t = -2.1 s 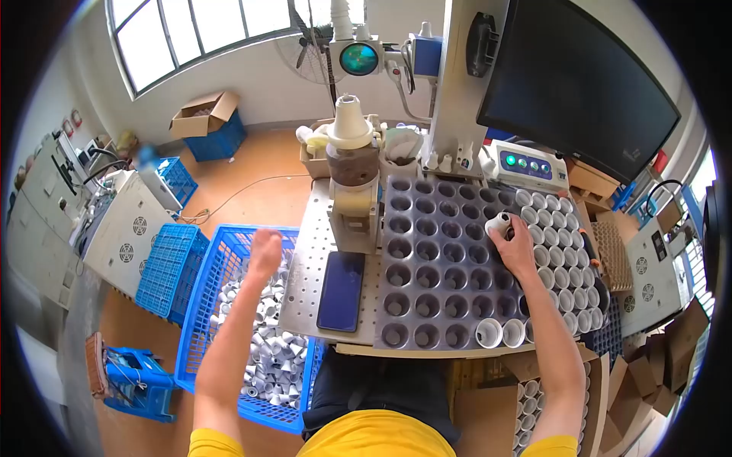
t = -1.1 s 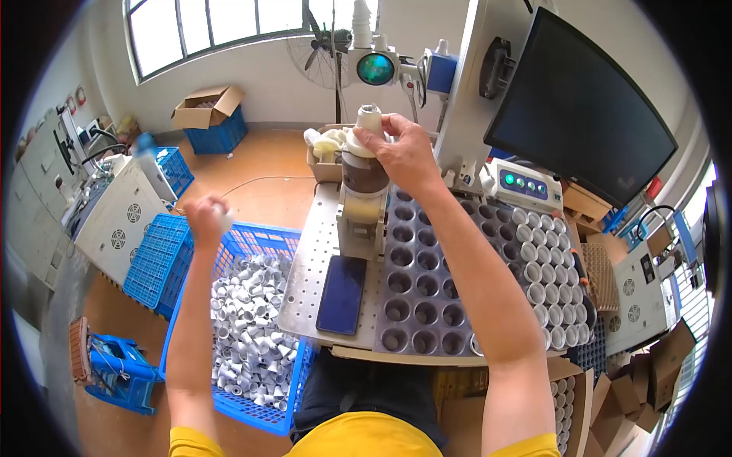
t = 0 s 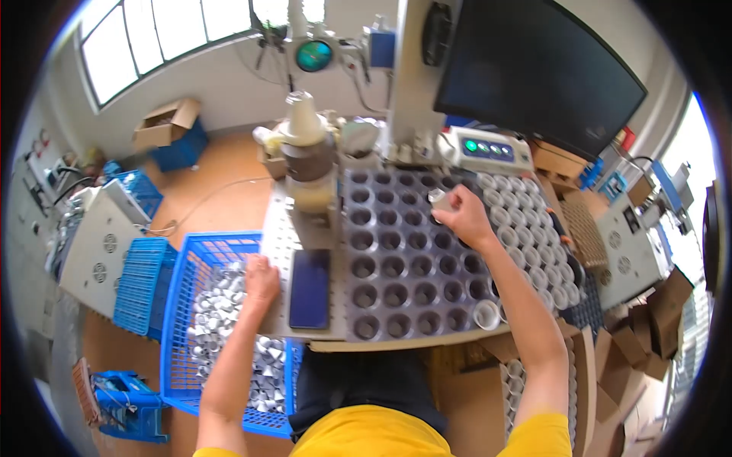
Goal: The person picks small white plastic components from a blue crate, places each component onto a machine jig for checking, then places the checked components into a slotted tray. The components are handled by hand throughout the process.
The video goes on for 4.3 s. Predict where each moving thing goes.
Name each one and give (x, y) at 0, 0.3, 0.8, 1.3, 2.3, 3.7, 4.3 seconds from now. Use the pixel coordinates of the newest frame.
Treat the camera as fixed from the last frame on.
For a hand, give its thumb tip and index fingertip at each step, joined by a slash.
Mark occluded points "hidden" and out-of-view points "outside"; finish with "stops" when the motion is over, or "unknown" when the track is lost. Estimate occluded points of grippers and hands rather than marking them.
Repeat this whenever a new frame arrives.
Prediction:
white plastic lamp cup: (441, 202) (436, 205) (436, 205) (436, 205) (435, 204) (301, 116) (301, 116)
white plastic lamp cup: (486, 315) (486, 315) (486, 315) (486, 315) (486, 315) (486, 315) (444, 233)
left hand: (272, 268)/(265, 265) (272, 268)/(267, 268) (271, 268)/(268, 268) (273, 269)/(268, 270) (232, 161)/(236, 168) (277, 267)/(275, 267) (277, 269)/(274, 265)
right hand: (438, 212)/(456, 206) (433, 214)/(453, 212) (434, 213)/(454, 211) (434, 214)/(454, 212) (434, 213)/(452, 211) (488, 296)/(485, 270) (448, 242)/(455, 224)

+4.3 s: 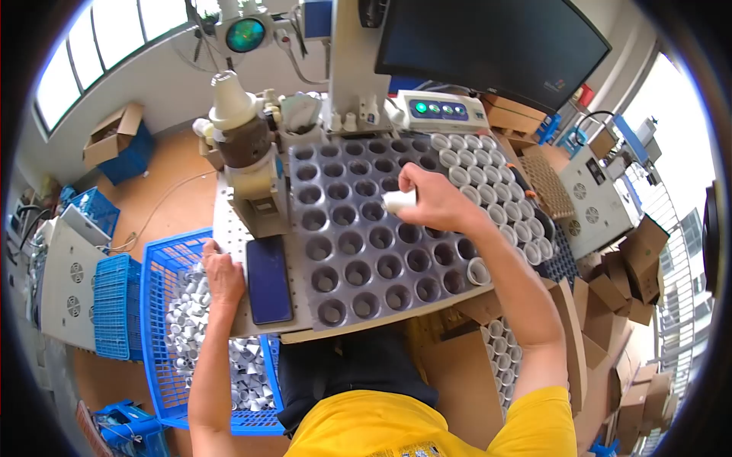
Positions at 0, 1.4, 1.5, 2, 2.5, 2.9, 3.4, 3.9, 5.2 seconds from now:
white plastic lamp cup: (230, 97) (230, 97) (230, 97) (230, 97) (240, 101) (134, 229) hidden hidden hidden
white plastic lamp cup: (399, 201) (353, 153) (353, 153) (353, 153) (313, 87) (228, 93) (231, 98) stops
white plastic lamp cup: (479, 271) hidden hidden hidden hidden hidden hidden (457, 242) (346, 178)
left hand: (232, 265)/(229, 262) (235, 264)/(229, 261) (235, 264)/(230, 261) (224, 262)/(223, 255) (225, 70)/(238, 65) (121, 215)/(131, 217) (220, 265)/(217, 259) stops
right hand: (405, 210)/(411, 190) (349, 158)/(369, 159) (349, 158)/(369, 159) (350, 158)/(370, 159) (307, 88)/(333, 97) (216, 103)/(245, 107) (437, 268)/(434, 239) (470, 252)/(463, 231) (343, 190)/(360, 183)

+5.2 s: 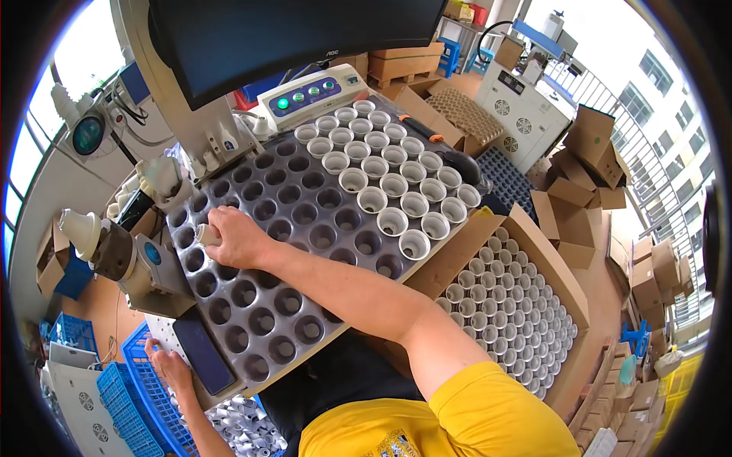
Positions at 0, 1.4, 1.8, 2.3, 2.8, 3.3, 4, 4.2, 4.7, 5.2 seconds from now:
white plastic lamp cup: (80, 230) (80, 230) (62, 332) hidden hidden hidden hidden hidden hidden hidden
white plastic lamp cup: (209, 234) (193, 202) (76, 227) stops
white plastic lamp cup: (435, 225) (435, 225) (435, 225) (435, 225) hidden hidden hidden hidden (308, 223) (313, 239)
white plastic lamp cup: (414, 244) (414, 244) (414, 244) (414, 244) (410, 247) (412, 245) (191, 278) (180, 274) stops
white plastic lamp cup: (392, 222) (392, 222) (392, 222) (392, 222) (392, 222) (396, 218) (193, 245) (184, 234) stops
white plastic lamp cup: (414, 205) (414, 205) (414, 205) (414, 205) (414, 205) (418, 198) (202, 230) (232, 220) (243, 239) (243, 239)
left hand: (168, 355)/(162, 354) (42, 226)/(53, 213) (50, 325)/(56, 325) (158, 388)/(155, 373) (173, 369)/(169, 352) (176, 369)/(171, 352) (182, 367)/(177, 360) (183, 366)/(177, 360) (182, 366)/(176, 360) (115, 334)/(119, 326)
right hand: (210, 248)/(222, 233) (183, 209)/(203, 208) (68, 245)/(83, 235) (216, 285)/(208, 261) (418, 245)/(397, 229) (423, 231)/(407, 222) (219, 256)/(198, 249) (245, 232)/(230, 223) (305, 241)/(298, 211) (324, 255)/(302, 239)

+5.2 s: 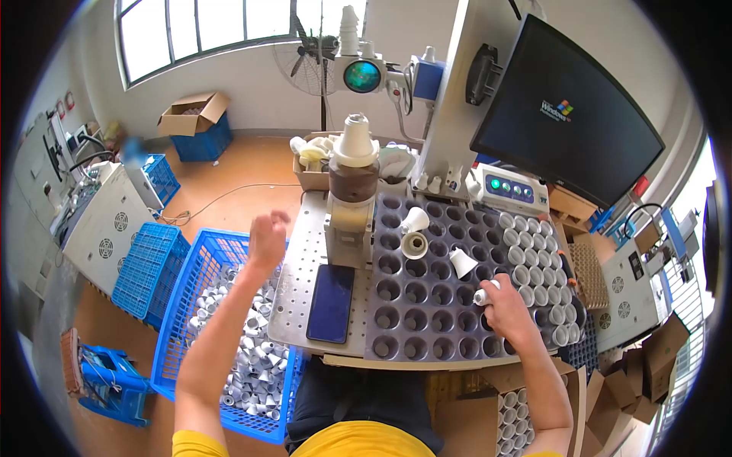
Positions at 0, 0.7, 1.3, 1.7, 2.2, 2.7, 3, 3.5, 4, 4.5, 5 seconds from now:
white plastic lamp cup: (356, 137) (281, 155) hidden hidden hidden hidden hidden hidden hidden hidden hidden
white plastic lamp cup: (487, 294) (355, 137) (355, 136) (355, 136) (355, 136) (355, 136) (355, 136) (355, 136) (355, 136) (355, 136) hidden
white plastic lamp cup: (414, 244) (414, 244) (414, 244) (413, 250) (420, 254) (407, 258) (407, 260) (408, 261) (407, 261) (453, 173) (355, 136)
left hand: (278, 225)/(285, 223) (277, 135)/(280, 147) (303, 259)/(298, 258) (301, 262)/(296, 260) (301, 261)/(297, 259) (302, 262)/(296, 260) (303, 261)/(297, 260) (303, 262)/(296, 260) (297, 257)/(291, 255) (319, 106)/(330, 111) (220, 172)/(218, 173)
right hand: (493, 308)/(486, 288) (352, 136)/(361, 127) (404, 227)/(426, 222) (414, 253)/(418, 235) (413, 269)/(419, 259) (400, 264)/(413, 245) (399, 266)/(407, 246) (399, 267)/(408, 248) (400, 267)/(408, 248) (453, 168)/(459, 154) (343, 137)/(350, 136)

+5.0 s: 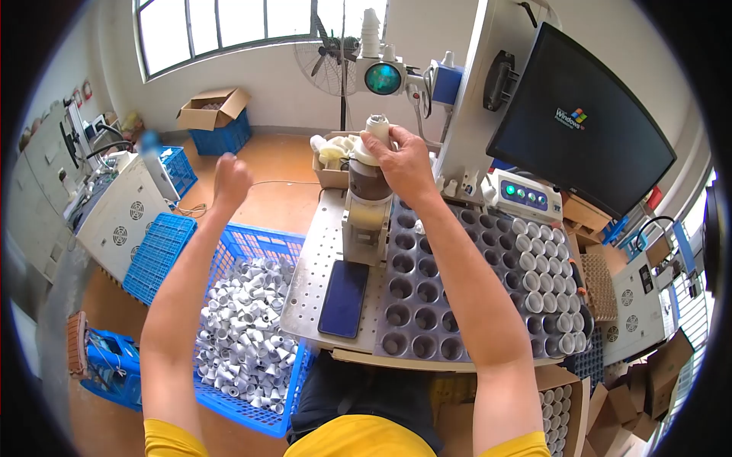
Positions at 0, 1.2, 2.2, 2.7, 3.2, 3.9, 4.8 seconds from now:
white plastic lamp cup: (375, 136) (376, 138) (376, 138) (376, 138) (376, 138) (290, 144) hidden
white plastic lamp cup: (420, 227) (415, 229) (422, 232) (422, 229) (424, 230) (375, 136) (376, 140)
white plastic lamp cup: (474, 265) (474, 265) (474, 265) (474, 265) (474, 265) hidden (467, 241)
left hand: (241, 166)/(239, 166) (328, 244)/(325, 242) (327, 246)/(326, 244) (324, 247)/(321, 246) (302, 185)/(299, 187) (290, 120)/(291, 131) (309, 234)/(306, 233)
right hand: (365, 137)/(370, 136) (409, 225)/(419, 216) (415, 226)/(422, 221) (416, 229)/(425, 220) (416, 229)/(426, 223) (363, 131)/(371, 138) (463, 248)/(474, 236)

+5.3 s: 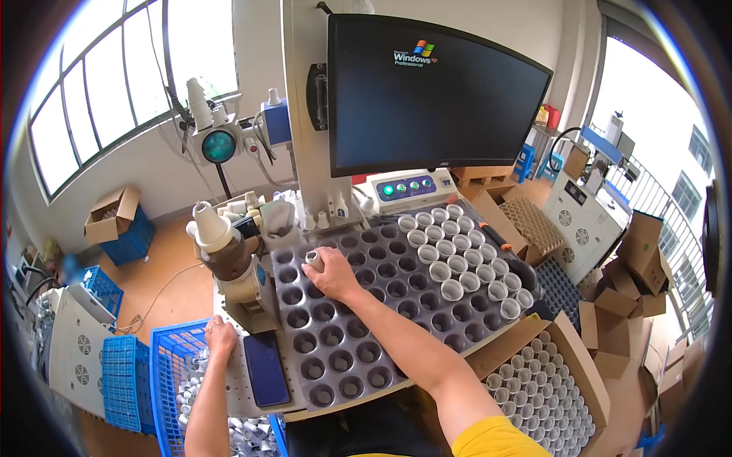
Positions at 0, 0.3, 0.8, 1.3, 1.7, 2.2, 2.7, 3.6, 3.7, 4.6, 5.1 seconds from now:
white plastic lamp cup: (210, 225) (210, 225) (210, 225) (210, 225) (210, 225) (210, 225) (126, 311) hidden hidden hidden hidden
white plastic lamp cup: (315, 262) (318, 261) (318, 261) (318, 262) (316, 264) (306, 214) (206, 221) stops
white plastic lamp cup: (510, 308) (510, 308) (510, 308) (510, 308) (510, 308) (510, 308) (510, 308) (509, 307) (507, 308) (349, 323) (354, 320)
white plastic lamp cup: (498, 290) (498, 290) (498, 290) (498, 290) (498, 290) (498, 290) (498, 290) (498, 290) (498, 290) (328, 311) (321, 304)
white plastic lamp cup: (511, 282) (511, 282) (511, 282) (511, 282) (511, 282) (511, 282) (511, 282) (511, 282) (511, 282) (336, 286) (341, 293)
white plastic lamp cup: (524, 298) (524, 298) (524, 298) (524, 298) (524, 298) (524, 298) (524, 298) hidden hidden (364, 291) (394, 303)
left hand: (225, 323)/(220, 322) (225, 324)/(220, 324) (226, 324)/(220, 324) (226, 324)/(220, 324) (214, 321)/(209, 318) (190, 192)/(193, 195) (113, 290)/(120, 295) (211, 366)/(218, 355) (224, 362)/(232, 354) (230, 365)/(237, 354) (230, 365)/(238, 356)

